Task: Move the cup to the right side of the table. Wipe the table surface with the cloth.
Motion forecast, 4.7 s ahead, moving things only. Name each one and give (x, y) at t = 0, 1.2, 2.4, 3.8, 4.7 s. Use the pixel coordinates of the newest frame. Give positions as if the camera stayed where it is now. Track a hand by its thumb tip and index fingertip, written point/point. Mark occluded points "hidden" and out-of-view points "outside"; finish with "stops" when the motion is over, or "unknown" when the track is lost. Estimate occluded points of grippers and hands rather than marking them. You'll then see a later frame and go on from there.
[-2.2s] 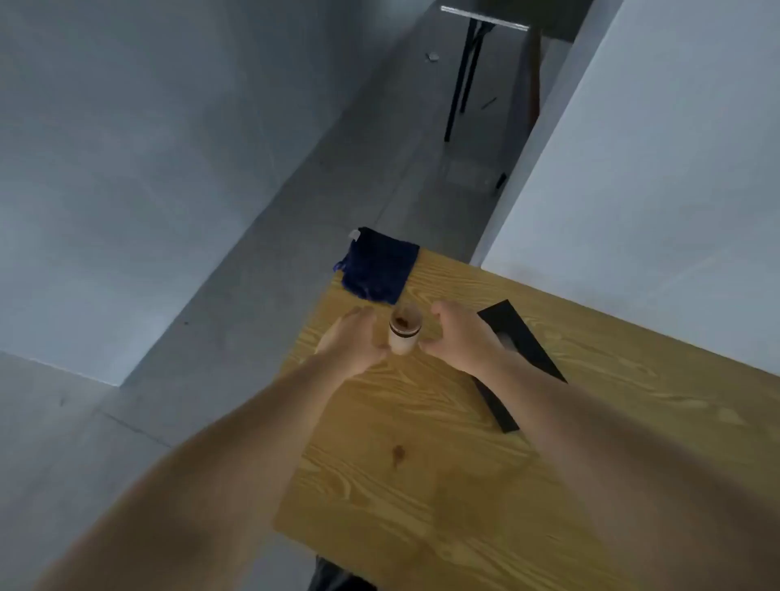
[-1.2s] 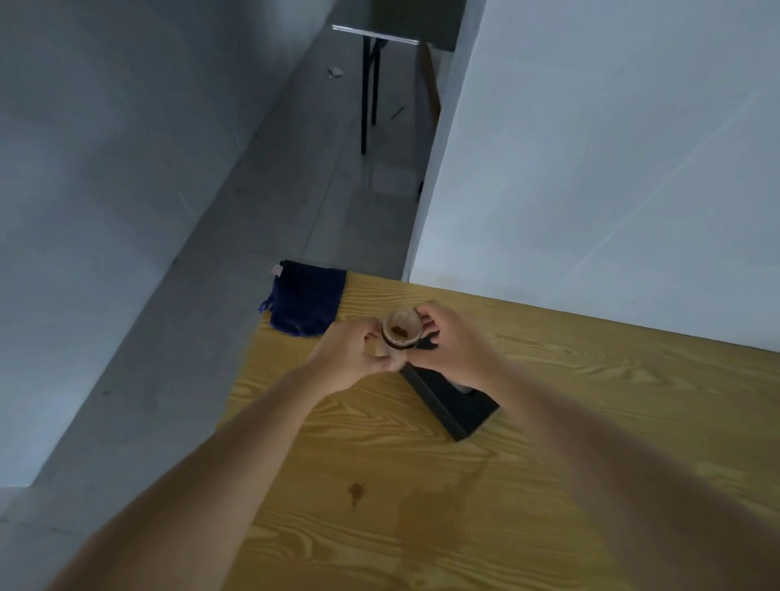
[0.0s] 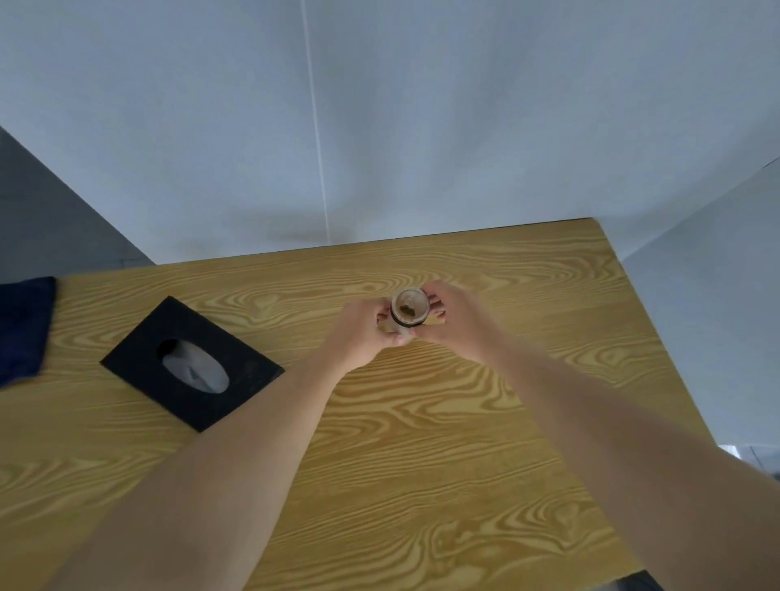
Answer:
dark blue cloth: (23, 329) (23, 329) (6, 350) outside (21, 438)
left hand: (413, 342)/(405, 309) outside (17, 351)/(8, 312) outside outside
right hand: (410, 336)/(416, 299) outside (26, 463)/(73, 384) (30, 511)/(67, 428) (61, 453)/(74, 397)

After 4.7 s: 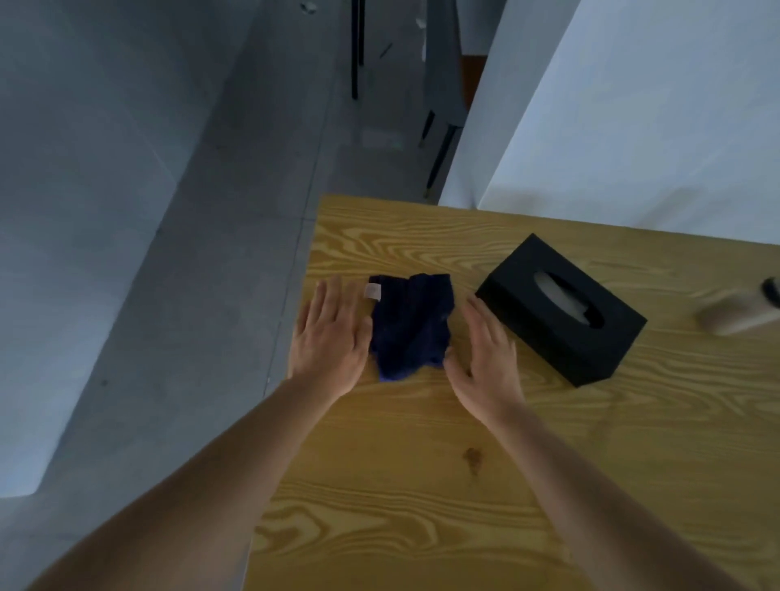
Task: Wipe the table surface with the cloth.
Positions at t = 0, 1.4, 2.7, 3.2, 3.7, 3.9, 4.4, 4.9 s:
dark blue cloth: (411, 324) (450, 401) outside (494, 377) (515, 410) (531, 444) (560, 553) outside
left hand: (366, 315)/(351, 280) (379, 346)/(335, 293) (467, 466)/(416, 401) (466, 466)/(415, 402) (466, 465)/(415, 401) (466, 467)/(416, 401) (466, 467)/(416, 401) (519, 491)/(477, 428)
right hand: (448, 345)/(463, 299) (406, 402)/(430, 352) outside (484, 372)/(487, 348) (486, 415)/(495, 369) (500, 452)/(509, 401) (524, 556)/(527, 495) outside

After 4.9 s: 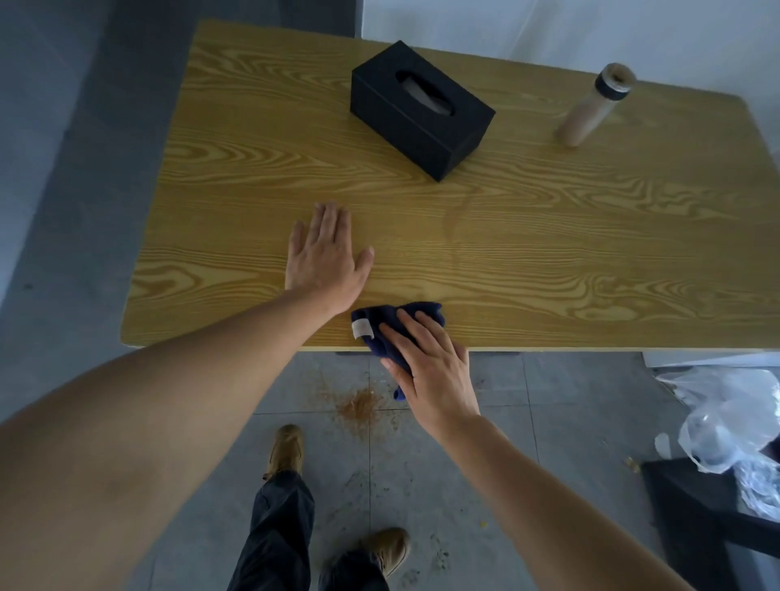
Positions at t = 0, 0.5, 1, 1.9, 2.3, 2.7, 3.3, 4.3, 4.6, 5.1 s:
dark blue cloth: (401, 338) (476, 311) (474, 196) (466, 272) (463, 323) (483, 374) (522, 196) (530, 274) (529, 315) (553, 363)
left hand: (371, 244)/(340, 204) (396, 255)/(357, 212) (398, 253)/(357, 210) (395, 256)/(357, 212) (397, 255)/(358, 211) (438, 266)/(401, 224) (447, 269)/(401, 224) (446, 271)/(402, 226) (446, 270)/(402, 227) (489, 283)/(441, 235)
right hand: (388, 356)/(388, 324) (480, 305)/(467, 293) (467, 182)/(469, 173) (440, 275)/(439, 241) (448, 335)/(443, 307) (481, 377)/(469, 367) (519, 187)/(518, 180) (504, 276)/(506, 246) (514, 322)/(514, 294) (562, 359)/(540, 348)

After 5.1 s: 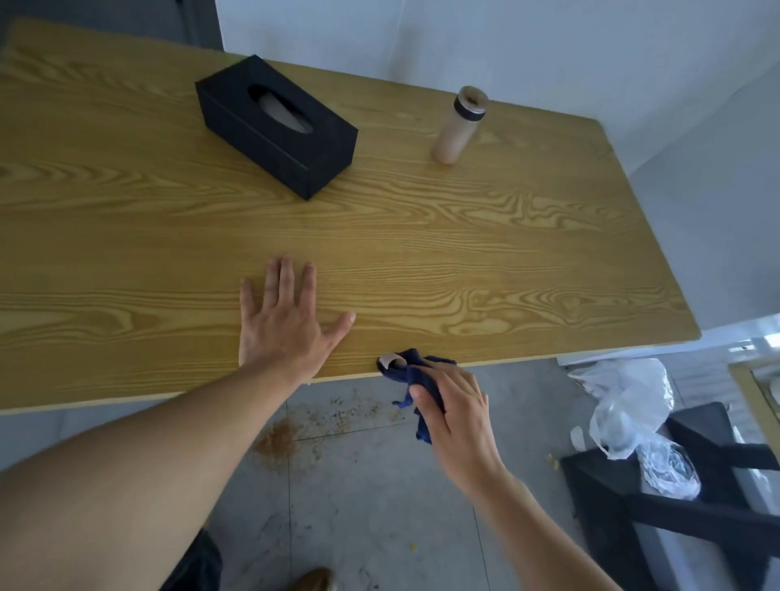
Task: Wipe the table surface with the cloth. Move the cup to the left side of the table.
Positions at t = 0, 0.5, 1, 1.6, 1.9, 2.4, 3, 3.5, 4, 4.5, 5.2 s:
dark blue cloth: (417, 386) (430, 215) (439, 225) (453, 316) (438, 360) (361, 365) (182, 234) (104, 126) (112, 94) (117, 115) (95, 89)
left hand: (352, 307)/(306, 258) (355, 308)/(308, 256) (355, 308)/(307, 257) (355, 310)/(308, 259) (343, 315)/(304, 279) (348, 374)/(413, 383) (10, 155)/(90, 164) outside (1, 26)/outside (43, 47)/(24, 18) (44, 12)/outside
right hand: (423, 382)/(407, 371) (431, 201)/(432, 197) (414, 222)/(423, 199) (441, 322)/(446, 293) (441, 373)/(438, 351) (362, 446)/(364, 364) (171, 155)/(139, 214) (51, 5)/(58, 23) outside/(84, 7) (65, 53)/(94, 27) (79, 16)/outside

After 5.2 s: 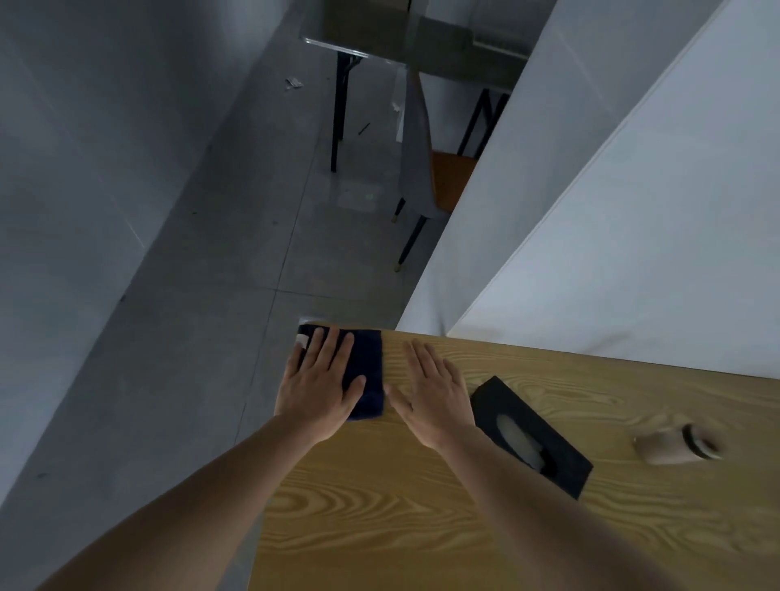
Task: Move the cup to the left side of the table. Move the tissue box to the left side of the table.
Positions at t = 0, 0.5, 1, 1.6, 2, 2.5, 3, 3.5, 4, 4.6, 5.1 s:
beige cup with black band: (676, 445) (676, 445) (676, 445) (676, 445) (681, 435) (641, 384) (496, 345) (420, 353) (404, 357) stops
left hand: (361, 373)/(344, 330) (535, 417)/(507, 352) (711, 472)/(658, 405) (704, 472)/(663, 426) (714, 468)/(680, 437) (675, 420)/(645, 392) (521, 376)/(494, 349) (436, 373)/(418, 359) (419, 378)/(398, 361) (469, 447)/(443, 384) (506, 479)/(485, 382)
right hand: (389, 381)/(408, 339) (555, 410)/(576, 360) (740, 473)/(740, 415) (707, 464)/(704, 440) (707, 459)/(705, 435) (672, 411)/(666, 378) (516, 368)/(515, 334) (431, 370)/(433, 340) (416, 375)/(417, 343) (486, 428)/(510, 382) (545, 510)/(593, 455)

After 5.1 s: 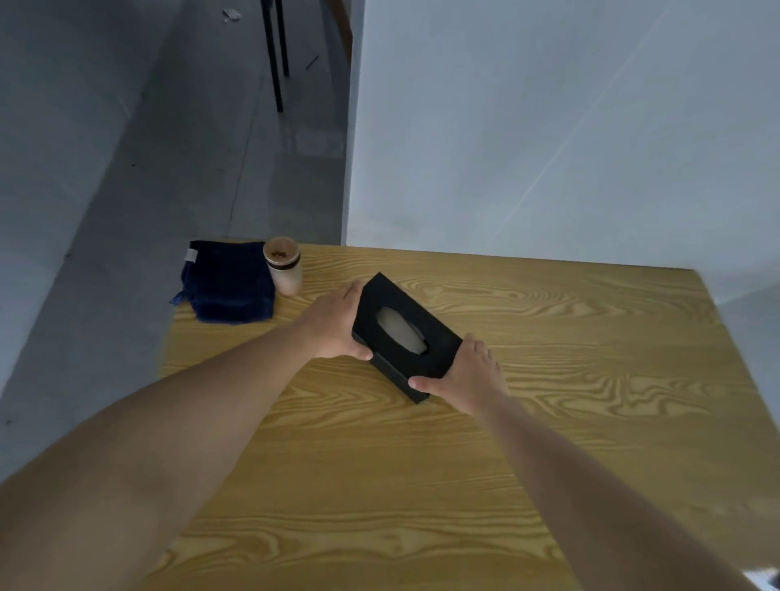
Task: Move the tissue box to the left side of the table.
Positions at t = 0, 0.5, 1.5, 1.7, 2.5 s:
black tissue box: (405, 335) (405, 336) (401, 270) stops
left hand: (375, 358)/(362, 276) (376, 359)/(363, 280) (385, 291)/(364, 258) (385, 287)/(365, 257) (379, 282)/(344, 242)
right hand: (408, 381)/(468, 336) (403, 386)/(440, 359) (437, 297)/(436, 273) (439, 295)/(438, 271) (437, 290)/(439, 259)

